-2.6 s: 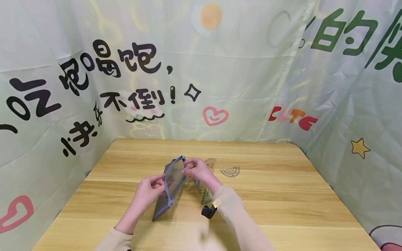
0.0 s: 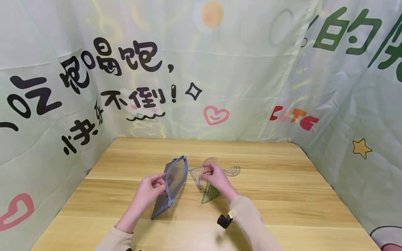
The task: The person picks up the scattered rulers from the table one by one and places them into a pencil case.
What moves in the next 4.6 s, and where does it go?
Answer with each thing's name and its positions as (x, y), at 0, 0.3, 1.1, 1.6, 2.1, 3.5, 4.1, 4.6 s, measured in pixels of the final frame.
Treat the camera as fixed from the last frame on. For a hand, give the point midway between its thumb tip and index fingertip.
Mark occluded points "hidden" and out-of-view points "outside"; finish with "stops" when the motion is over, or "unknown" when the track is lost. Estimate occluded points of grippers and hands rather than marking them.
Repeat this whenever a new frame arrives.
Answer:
right hand: (204, 172) (206, 173) (212, 178) (213, 183) (212, 187) (215, 193) stops

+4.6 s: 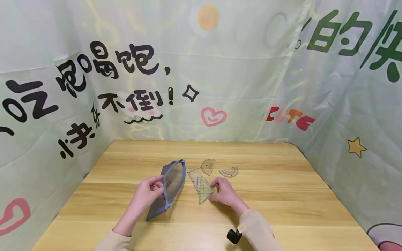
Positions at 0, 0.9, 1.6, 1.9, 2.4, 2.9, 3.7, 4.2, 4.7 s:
green triangle ruler: (205, 190) (205, 189) (205, 189) (205, 190) (206, 190) (205, 189) (205, 188) (203, 186) (201, 183)
right hand: (213, 194) (205, 190) (206, 191) (206, 192) (206, 193) (208, 190) (211, 186) (210, 182) (209, 178)

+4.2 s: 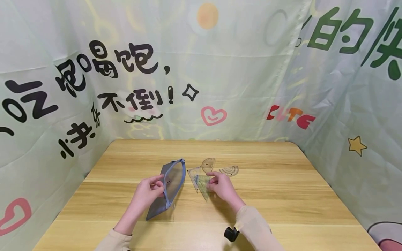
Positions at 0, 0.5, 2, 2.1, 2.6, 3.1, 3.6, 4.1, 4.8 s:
green triangle ruler: (203, 185) (201, 183) (187, 174) (185, 174) (179, 176) (178, 177) (176, 178) (175, 178) hidden
right hand: (210, 181) (209, 178) (193, 170) (192, 170) (189, 169) (186, 170) stops

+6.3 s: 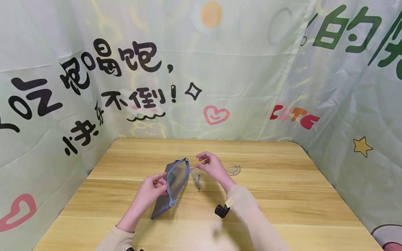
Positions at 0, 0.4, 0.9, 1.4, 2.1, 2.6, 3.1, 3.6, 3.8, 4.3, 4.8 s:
right hand: (200, 162) (205, 161) (211, 161) (217, 161) (227, 160) (232, 164) (233, 169) (233, 170) (234, 171) stops

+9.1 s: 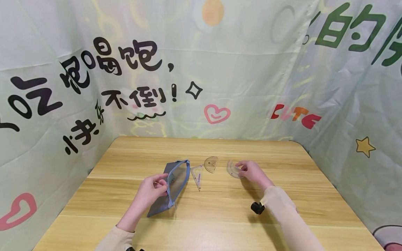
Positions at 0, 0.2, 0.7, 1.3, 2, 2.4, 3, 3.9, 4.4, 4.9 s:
clear semicircular protractor: (234, 169) (234, 169) (235, 169) (236, 169) (237, 170) (236, 170) (234, 169) (228, 169) (224, 167) (221, 165)
right hand: (241, 171) (241, 171) (241, 170) (243, 171) (245, 172) (244, 171) (242, 170) (236, 168) (232, 167) (228, 165)

